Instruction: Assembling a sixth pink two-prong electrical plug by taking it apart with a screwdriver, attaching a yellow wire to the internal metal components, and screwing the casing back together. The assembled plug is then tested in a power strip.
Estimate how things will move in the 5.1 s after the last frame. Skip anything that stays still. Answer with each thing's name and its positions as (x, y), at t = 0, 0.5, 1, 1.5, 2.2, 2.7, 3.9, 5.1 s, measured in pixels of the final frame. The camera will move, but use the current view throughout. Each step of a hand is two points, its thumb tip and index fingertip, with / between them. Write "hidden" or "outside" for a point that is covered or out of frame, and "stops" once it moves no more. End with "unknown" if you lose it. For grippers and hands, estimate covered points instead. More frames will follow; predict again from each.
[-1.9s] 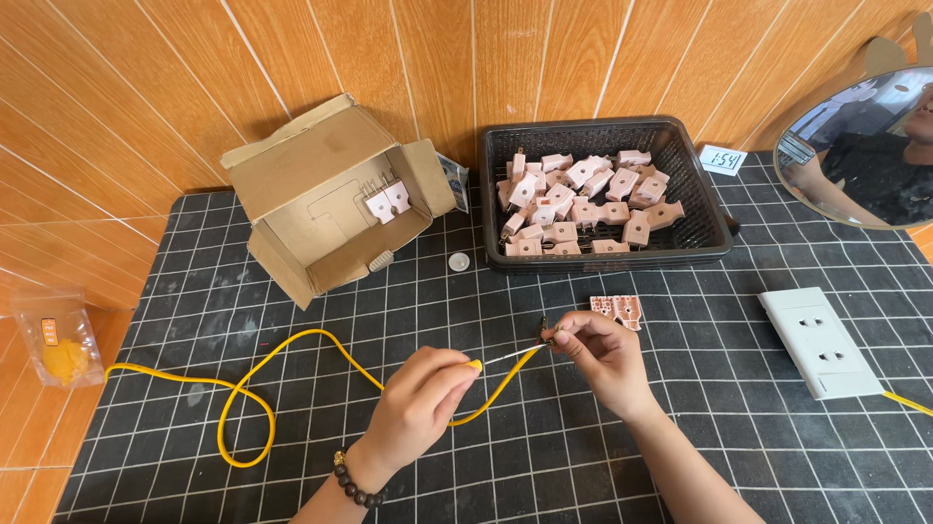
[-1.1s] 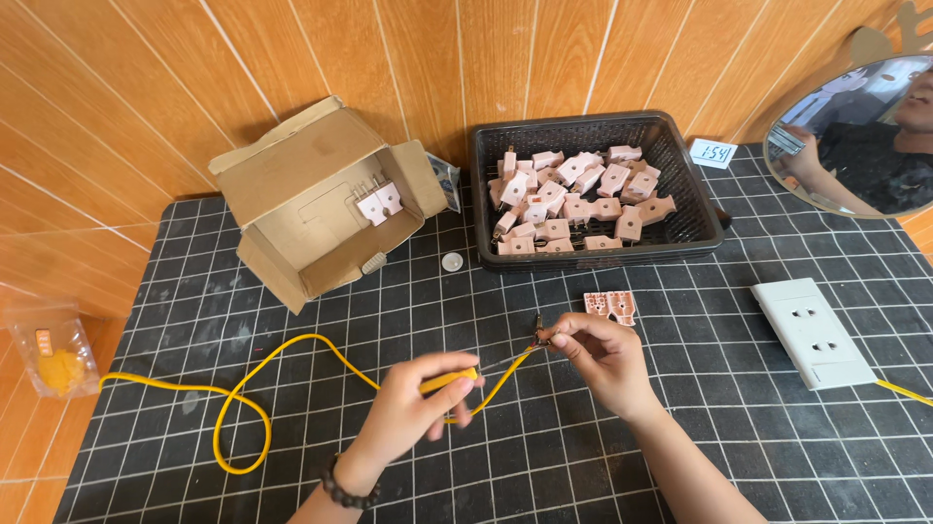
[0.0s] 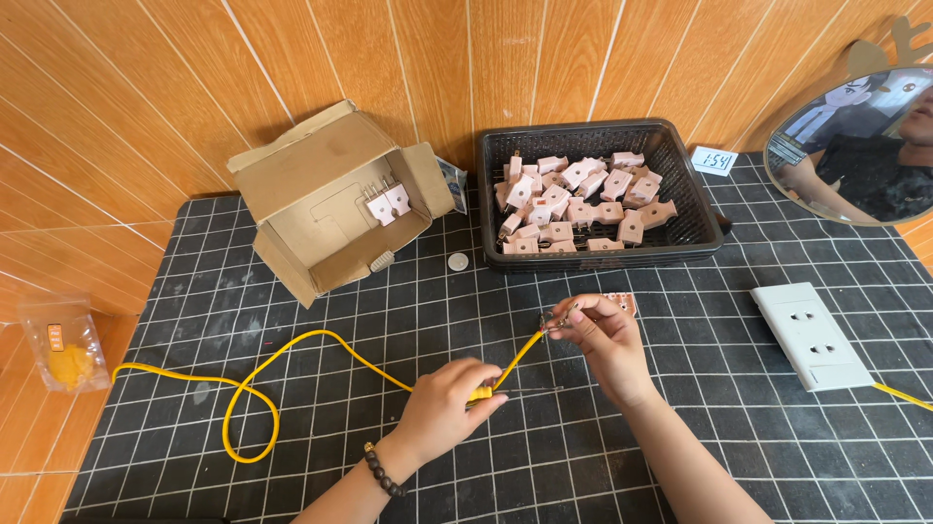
yellow-handled screwdriver: (484, 392) (476, 386) (464, 359) stops
metal plug prong: (554, 320) (527, 307) stops
metal plug prong: hidden hidden (535, 334) (519, 340) (553, 323) (550, 326) (542, 337) (556, 335)
left hand: (503, 400)/(497, 375) (489, 385)/(487, 377) (477, 365)/(475, 348) (468, 363)/(473, 339) (474, 368)/(469, 349) (472, 366)/(470, 347) (466, 366)/(475, 354) (467, 368)/(469, 355)
right hand: (574, 315)/(567, 311) (543, 328)/(547, 318) (540, 339)/(546, 313) (530, 343)/(526, 334) (565, 320)/(555, 306) (557, 327)/(551, 324) (549, 338)/(543, 331) (564, 336)/(562, 330)

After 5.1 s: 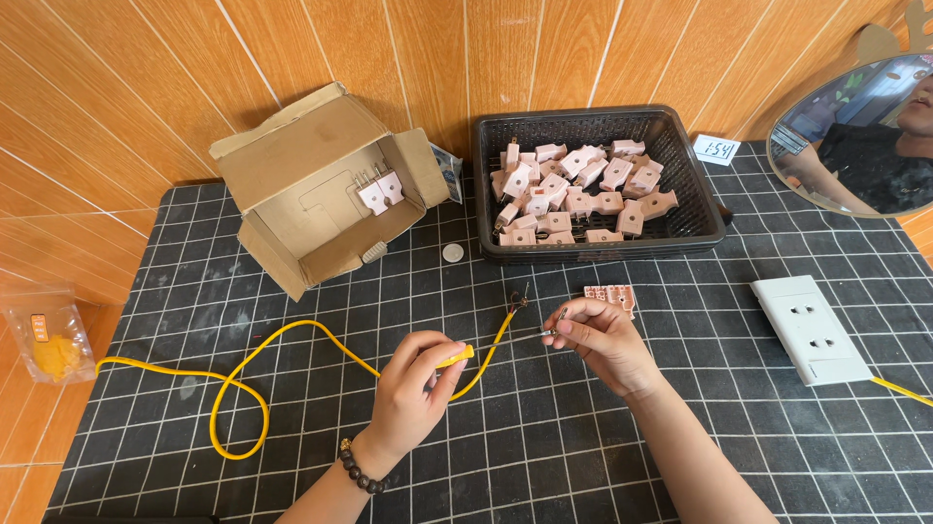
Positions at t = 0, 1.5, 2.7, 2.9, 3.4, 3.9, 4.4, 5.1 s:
yellow-handled screwdriver: (465, 352) (463, 350) (421, 324) stops
metal plug prong: (523, 300) (523, 300) (554, 326) (568, 344) (560, 341) (562, 343) (568, 349) (567, 349)
metal plug prong: (553, 327) (547, 323) (579, 297) (575, 296) (562, 324) (557, 327) stops
left hand: (461, 361)/(464, 349) (458, 358)/(466, 343) (483, 378)/(501, 346) (500, 388)/(516, 364) (496, 387)/(512, 363) (497, 389)/(514, 367) stops
right hand: (561, 328)/(558, 322) (552, 328)/(554, 319) (588, 294)/(588, 287) (583, 301)/(580, 292) (564, 328)/(557, 326) (562, 329)/(556, 331) (558, 329)/(551, 336) (555, 325)/(547, 332)

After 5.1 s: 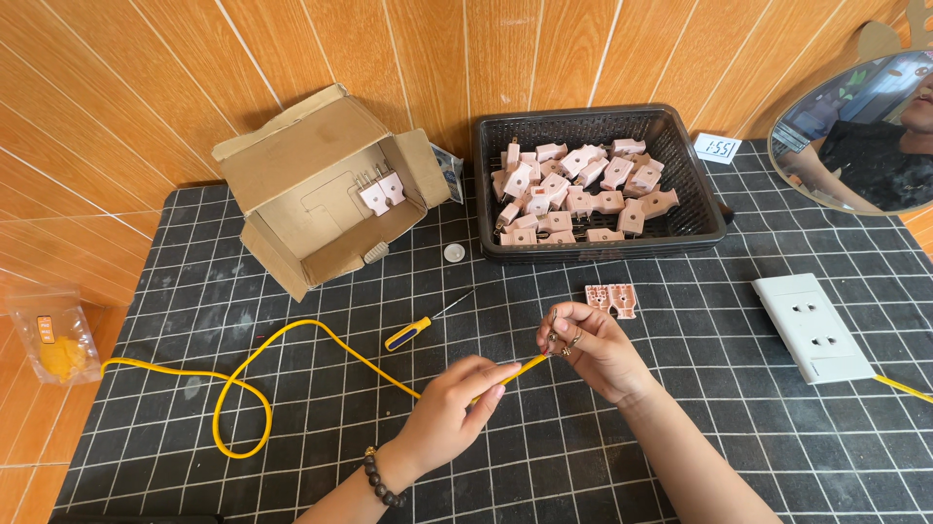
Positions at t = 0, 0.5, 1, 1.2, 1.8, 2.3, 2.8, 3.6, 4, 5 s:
yellow-handled screwdriver: (423, 323) (421, 317) (464, 355) (463, 354) (465, 359) (474, 359) (474, 359) (490, 374) stops
left hand: (499, 388)/(520, 367) (410, 333)/(418, 312) (459, 363)/(465, 346) (455, 361)/(463, 350) (452, 358)/(466, 357) (465, 368)/(480, 368) (462, 369)/(485, 362) (492, 387)/(492, 371) (478, 366)/(510, 380) (489, 383)/(502, 366)
right hand: (556, 324)/(549, 331) (567, 308)/(560, 308) (564, 314)/(554, 317) (558, 318)/(550, 321) (551, 324)/(547, 320) (553, 320)/(549, 318) (554, 320)/(552, 319) (559, 318)/(556, 322) (565, 321)/(562, 317) (546, 328)/(542, 329)

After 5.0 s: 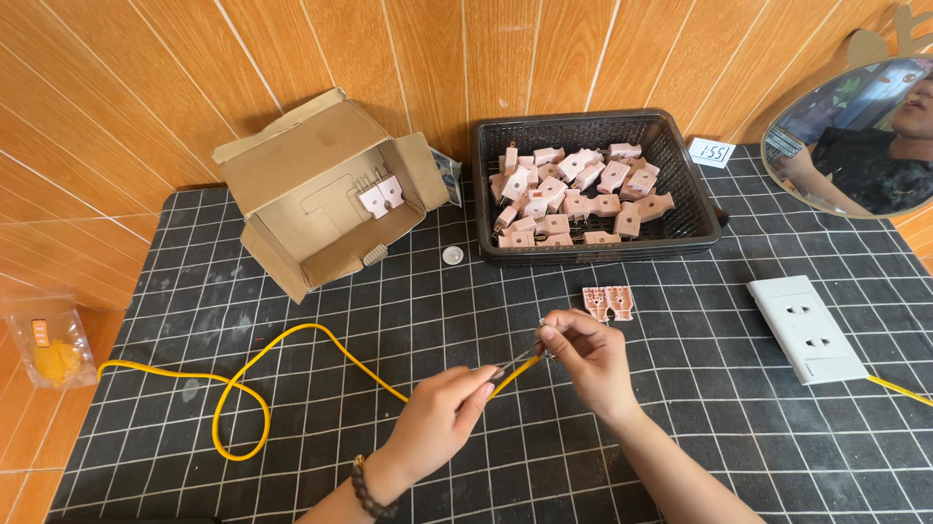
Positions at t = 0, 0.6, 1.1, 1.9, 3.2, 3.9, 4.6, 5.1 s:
yellow-handled screwdriver: (487, 377) (449, 340) (426, 325) stops
metal plug prong: (551, 351) (558, 330) (557, 331) (547, 326) (553, 331) (552, 316) (560, 323) (564, 325)
metal plug prong: (541, 336) (547, 318) (547, 321) (538, 320) (543, 326) (535, 316) stops
pink plug casing half: (595, 301) (595, 301) (595, 301) (595, 301) (595, 301) (595, 301) (602, 305) (571, 313)
left hand: (487, 387)/(500, 370) (455, 352)/(453, 336) (457, 350)/(456, 337) (491, 395)/(498, 373) (496, 404)/(506, 386) (496, 403)/(502, 384) (500, 407)/(505, 387) (502, 410)/(508, 391)
right hand: (544, 332)/(540, 333) (557, 309)/(553, 311) (559, 312)/(552, 311) (555, 317)/(544, 308) (559, 309)/(534, 304) (623, 300)/(630, 280) (593, 313)/(595, 294) (556, 311)/(551, 309)

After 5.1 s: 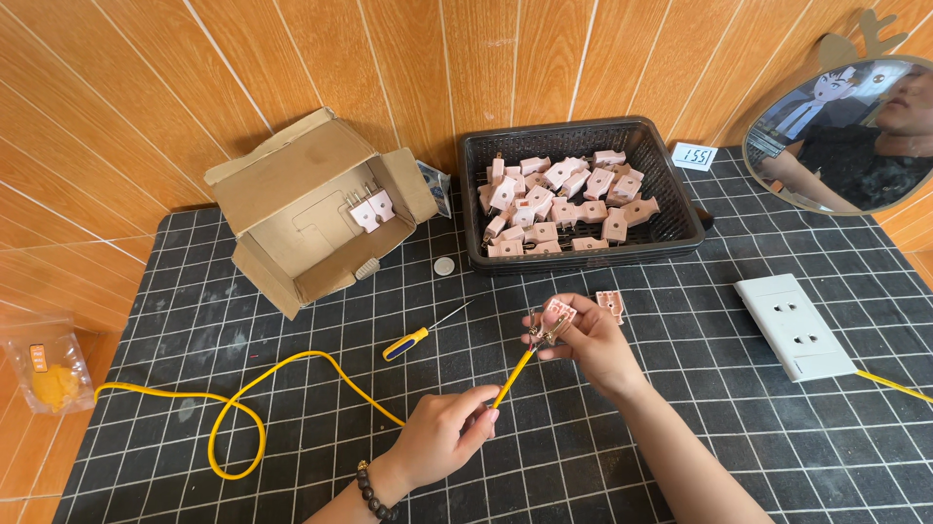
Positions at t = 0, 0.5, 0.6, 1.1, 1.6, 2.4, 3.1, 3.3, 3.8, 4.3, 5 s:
yellow wire: (318, 352) (318, 354) (318, 354) (325, 355) (323, 352) (321, 351) (314, 358) (317, 365) (318, 373) (320, 378) (318, 390)
metal plug prong: (554, 329) (541, 320) (537, 319) (541, 324) (546, 327) (547, 324) (503, 382) (504, 387) (502, 383) (497, 402) (496, 403)
metal plug prong: (532, 323) (522, 316) (517, 314) (519, 320) (525, 325) (526, 325) (482, 385) (487, 393) (489, 401) (485, 412) (484, 414)
pink plug casing half: (557, 316) (534, 321) (529, 324) (529, 326) (533, 333) (530, 337) (487, 402) (489, 411) (489, 411) (487, 426) (486, 428)
left hand: (496, 415)/(501, 396) (492, 413)/(501, 371) (493, 415)/(502, 370) (495, 417)/(513, 374) (497, 421)/(513, 380) (482, 412)/(502, 378) (480, 387)/(493, 373) (481, 399)/(492, 389) (475, 411)/(482, 407) (479, 403)/(485, 412) (476, 401)/(486, 410)
right hand: (547, 315)/(542, 314) (528, 351)/(515, 307) (523, 351)/(510, 311) (525, 336)/(510, 314) (530, 333)/(511, 335) (534, 327)/(511, 334) (490, 398)/(481, 416) (492, 408)/(489, 427) (494, 394)/(482, 422) (484, 432)/(481, 447) (497, 426)/(479, 449)

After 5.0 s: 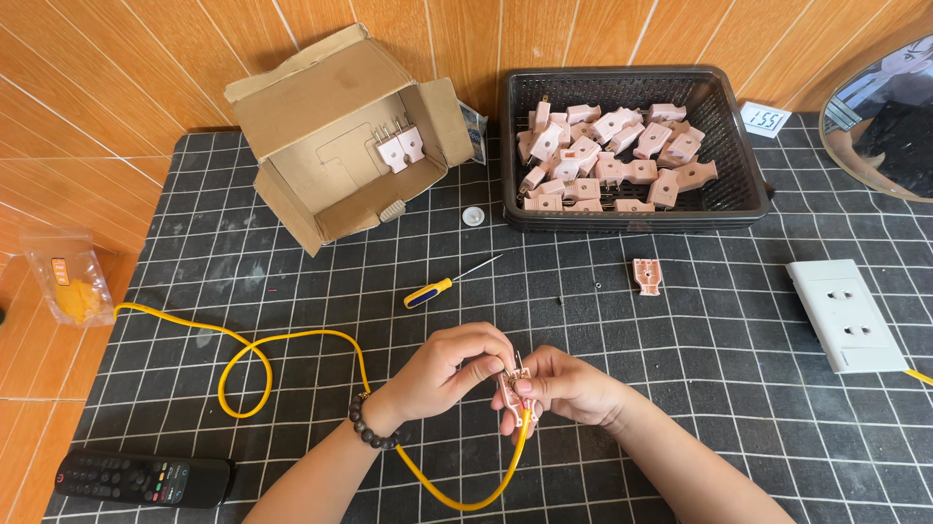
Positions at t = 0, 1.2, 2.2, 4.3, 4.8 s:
yellow wire: (338, 333) (338, 342) (320, 306) stops
metal plug prong: (519, 364) (521, 363) (547, 327) (541, 303) (542, 304)
metal plug prong: (507, 374) (507, 369) (536, 324) (526, 306) (529, 305)
pink plug casing half: (519, 392) (518, 389) (531, 334) (527, 321) (529, 320)
left hand: (504, 361)/(512, 371) (505, 357)/(517, 363) (523, 356)/(532, 332) unknown
right hand: (519, 388)/(496, 407) (511, 391)/(498, 404) (524, 343)/(506, 342) (524, 312)/(505, 318) (523, 313)/(506, 320)

